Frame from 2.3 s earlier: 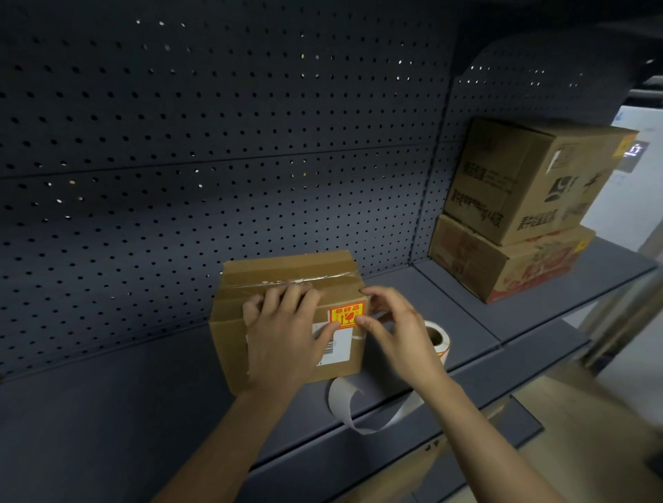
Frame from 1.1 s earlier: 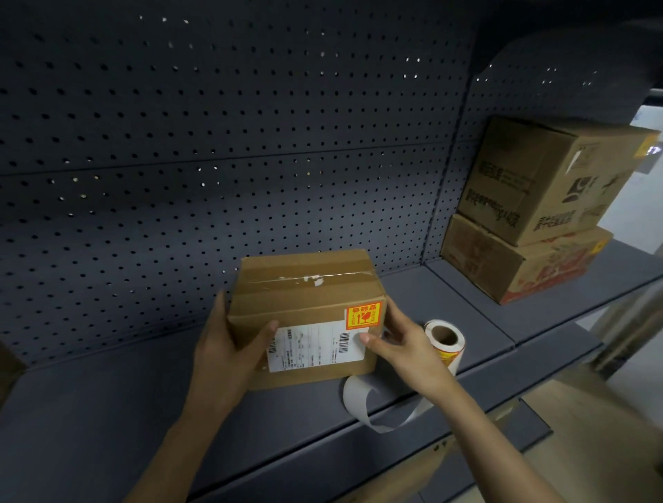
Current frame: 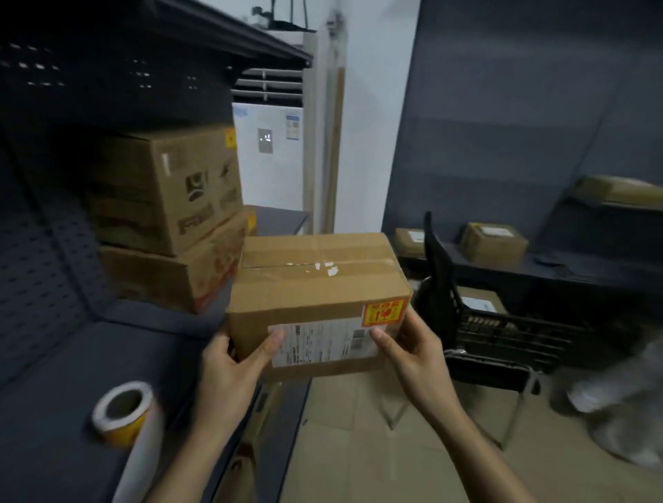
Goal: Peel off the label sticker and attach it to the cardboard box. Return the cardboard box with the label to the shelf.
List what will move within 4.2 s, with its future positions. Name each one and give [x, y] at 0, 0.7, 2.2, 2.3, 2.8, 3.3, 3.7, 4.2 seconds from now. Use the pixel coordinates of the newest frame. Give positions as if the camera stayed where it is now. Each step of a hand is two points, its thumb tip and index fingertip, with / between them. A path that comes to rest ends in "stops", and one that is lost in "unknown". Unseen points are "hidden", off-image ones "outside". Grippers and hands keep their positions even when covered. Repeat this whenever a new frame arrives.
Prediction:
wide brown cardboard box with shipping label and fragile sticker: [318, 305] [364, 247] [271, 183] [263, 186] [242, 193] [239, 191] [257, 176] [257, 176]
left hand: [279, 338]/[269, 328] [345, 257]/[333, 254] [270, 192]/[253, 188] [263, 193]/[244, 190] [242, 202]/[221, 203] [241, 202]/[219, 204] [260, 185]/[244, 171] [273, 203]/[263, 208]
right hand: [376, 328]/[377, 304] [394, 263]/[396, 248] [287, 186]/[282, 182] [277, 188]/[274, 184] [259, 192]/[254, 189] [255, 190]/[251, 187] [270, 169]/[263, 162] [275, 188]/[262, 191]

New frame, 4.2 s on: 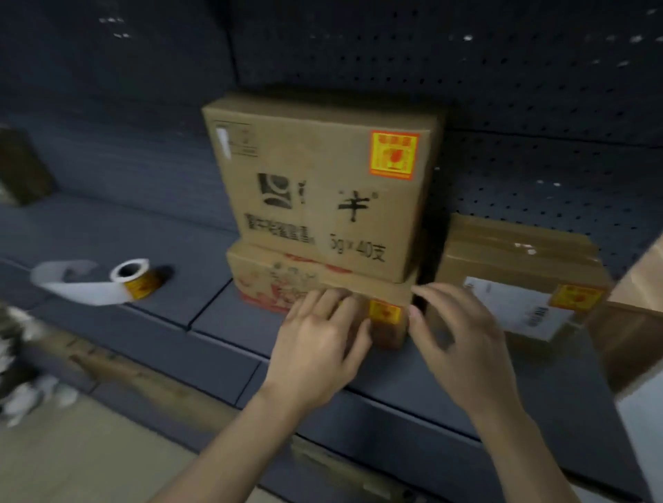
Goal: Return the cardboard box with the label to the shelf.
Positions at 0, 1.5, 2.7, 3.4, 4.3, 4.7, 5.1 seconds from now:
tall brown cardboard box with torn shipping label: [23, 166] [23, 166] [23, 166] [20, 168] [28, 192] [70, 197] [93, 192]
left hand: [363, 318]/[355, 307] outside outside outside outside [10, 192]/[14, 183] [34, 189]/[46, 181]
right hand: [415, 310]/[410, 293] outside outside outside/[1, 152] outside [22, 207]/[38, 190] [55, 200]/[75, 188]

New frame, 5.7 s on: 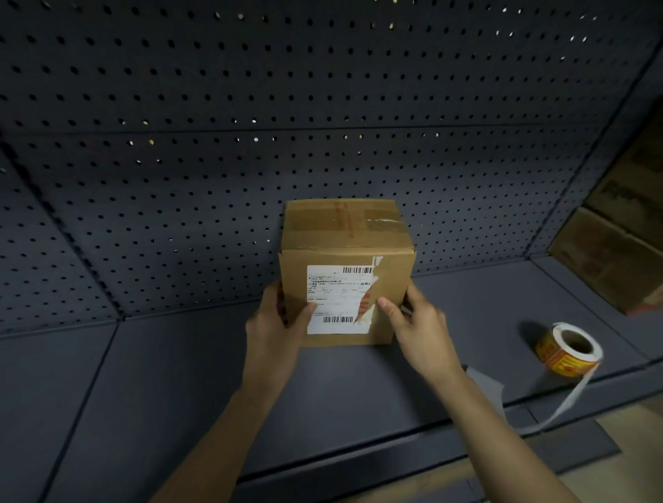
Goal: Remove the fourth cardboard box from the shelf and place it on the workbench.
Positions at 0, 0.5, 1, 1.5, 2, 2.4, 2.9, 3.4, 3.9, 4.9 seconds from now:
roll of yellow fragile stickers with white backing strip: [569, 349] [569, 349] [570, 349] [572, 349] [551, 348] [535, 335] [526, 334] [520, 334] [510, 332] [514, 334]
yellow and red fragile sticker: hidden hidden hidden hidden hidden hidden hidden [541, 367] [551, 367] [461, 308]
left hand: [313, 304]/[293, 284] [325, 321]/[314, 323] [517, 355]/[508, 351] [612, 380]/[578, 379] [525, 357]/[540, 355] [556, 364]/[544, 366] [539, 358]/[545, 368] [525, 361]/[524, 370] [484, 345]/[482, 355] [447, 307]/[459, 311]
right hand: [383, 299]/[388, 272] [409, 298]/[421, 274] [570, 336]/[560, 326] [599, 385]/[592, 376] [576, 370]/[581, 369] [551, 363]/[559, 354] [551, 369]/[545, 364] [544, 369]/[532, 368] [573, 374]/[566, 378] [466, 329]/[464, 318]

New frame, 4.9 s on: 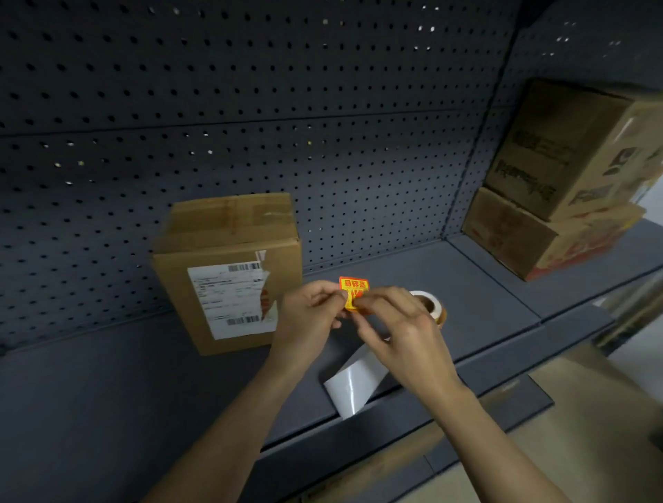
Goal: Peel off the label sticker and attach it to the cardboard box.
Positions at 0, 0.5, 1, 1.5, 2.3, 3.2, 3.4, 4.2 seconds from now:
yellow and red fragile sticker: [353, 292] [313, 288] [272, 289] [274, 275] [278, 263] stops
left hand: [342, 293]/[351, 296] [296, 286]/[305, 288] [261, 282]/[259, 302] [251, 266]/[222, 235] [268, 259]/[237, 238] [270, 255]/[238, 239] [275, 270]/[237, 237] [210, 266]/[172, 229]
right hand: [357, 312]/[357, 302] [332, 288]/[328, 286] [294, 287]/[291, 287] [297, 271]/[293, 273] [300, 262]/[297, 263] [295, 252]/[296, 231] [292, 264]/[296, 232] [315, 209]/[309, 200]

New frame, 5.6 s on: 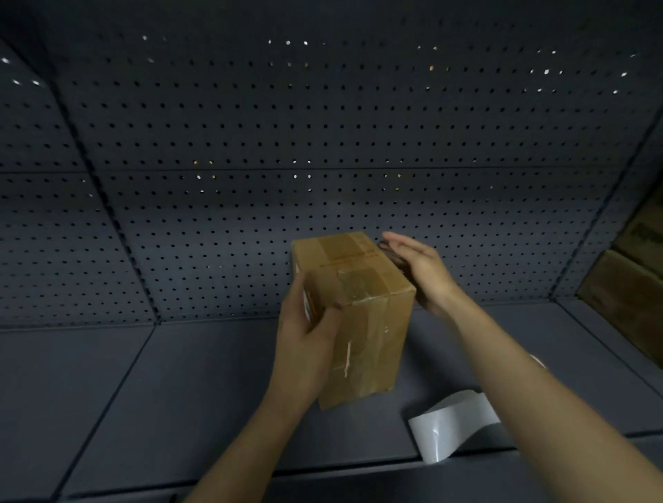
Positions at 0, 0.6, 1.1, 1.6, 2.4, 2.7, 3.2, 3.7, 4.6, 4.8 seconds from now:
tall brown cardboard box with torn shipping label: [352, 314] [333, 316] [347, 313] stops
roll of yellow fragile stickers with white backing strip: [538, 363] [538, 363] [538, 363] [538, 363] [538, 363] [538, 363] [531, 373] stops
left hand: [342, 294]/[338, 265] [283, 277]/[298, 278] [286, 253]/[304, 260] [282, 252]/[300, 260] [429, 271]/[447, 273] [508, 358]/[516, 362] [532, 405]/[528, 408] [517, 410]/[549, 417] [505, 399]/[541, 394] [494, 396]/[527, 389]
right hand: [391, 245]/[380, 237] [388, 258]/[387, 250] [396, 294]/[406, 281] [394, 297]/[407, 283] [515, 330]/[511, 321] [556, 389]/[549, 380] [541, 408]/[542, 405] [544, 413]/[544, 416] [600, 437]/[593, 442] [619, 440]/[610, 447]

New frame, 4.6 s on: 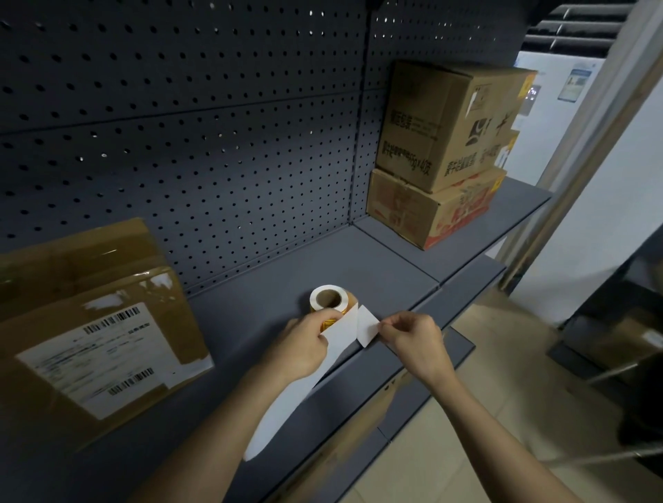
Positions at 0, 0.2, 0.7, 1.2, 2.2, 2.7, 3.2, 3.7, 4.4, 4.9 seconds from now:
yellow and red fragile sticker: [368, 326] [374, 320] [322, 304] [216, 314] [147, 329] [145, 310] [150, 300] [152, 294] stops
left hand: [316, 333]/[342, 313] [306, 334]/[331, 314] [316, 289]/[320, 298] [201, 311]/[210, 315] [117, 335]/[127, 335] [91, 316]/[56, 285] [129, 299]/[96, 281] [127, 293]/[99, 283] [135, 309]/[88, 275] [135, 313]/[86, 272]
right hand: [385, 326]/[380, 333] [395, 322]/[390, 331] [329, 311]/[328, 309] [239, 328]/[253, 310] [172, 320]/[169, 320] [174, 301]/[174, 297] [168, 294]/[167, 289] [176, 289]/[185, 270] [166, 305]/[154, 257] [162, 293]/[155, 258]

